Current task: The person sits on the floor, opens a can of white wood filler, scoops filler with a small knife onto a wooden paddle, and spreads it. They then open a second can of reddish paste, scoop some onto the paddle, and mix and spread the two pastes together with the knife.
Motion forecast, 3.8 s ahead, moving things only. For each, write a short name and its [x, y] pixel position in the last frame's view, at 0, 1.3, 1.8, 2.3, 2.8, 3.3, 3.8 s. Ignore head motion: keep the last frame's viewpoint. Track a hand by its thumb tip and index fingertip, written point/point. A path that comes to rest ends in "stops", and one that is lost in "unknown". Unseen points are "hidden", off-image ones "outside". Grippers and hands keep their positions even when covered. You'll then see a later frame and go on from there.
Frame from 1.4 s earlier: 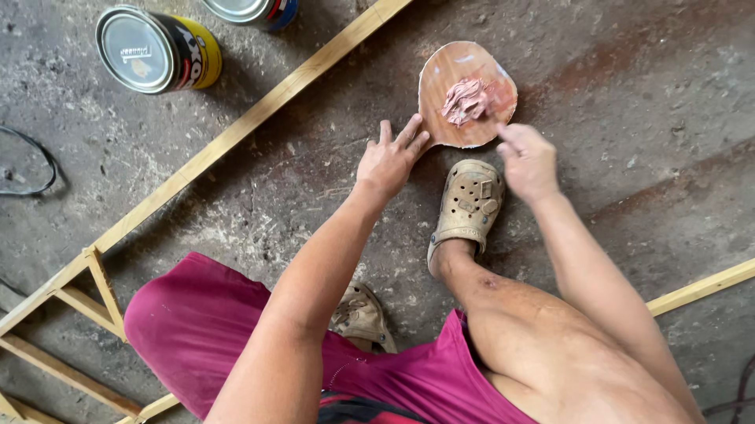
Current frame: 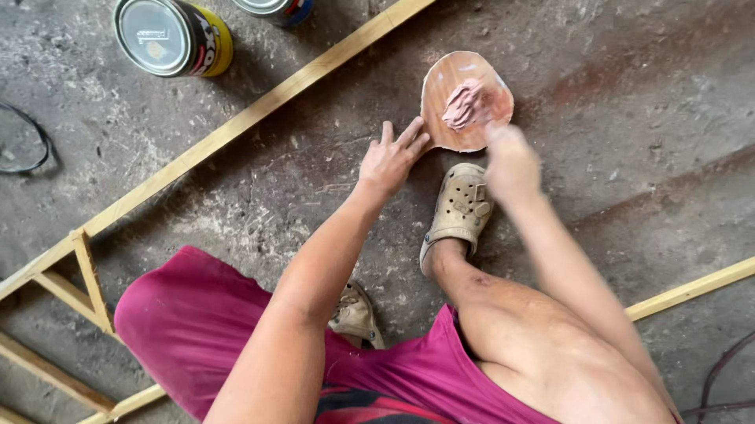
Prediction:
small mixing knife: [486, 118] [496, 124] [501, 116] [473, 146] [502, 109] [477, 141] [514, 104]
left hand: [409, 150]/[430, 124] [408, 154]/[433, 128] [415, 164]/[437, 141] [409, 160]/[431, 135] [410, 161]/[431, 137] [410, 160]/[431, 136] [409, 145]/[431, 120]
right hand: [497, 137]/[490, 122] [499, 142]/[490, 130] [504, 150]/[488, 129] [495, 161]/[482, 140] [499, 145]/[491, 135] [499, 149]/[489, 136] [525, 128]/[523, 116]

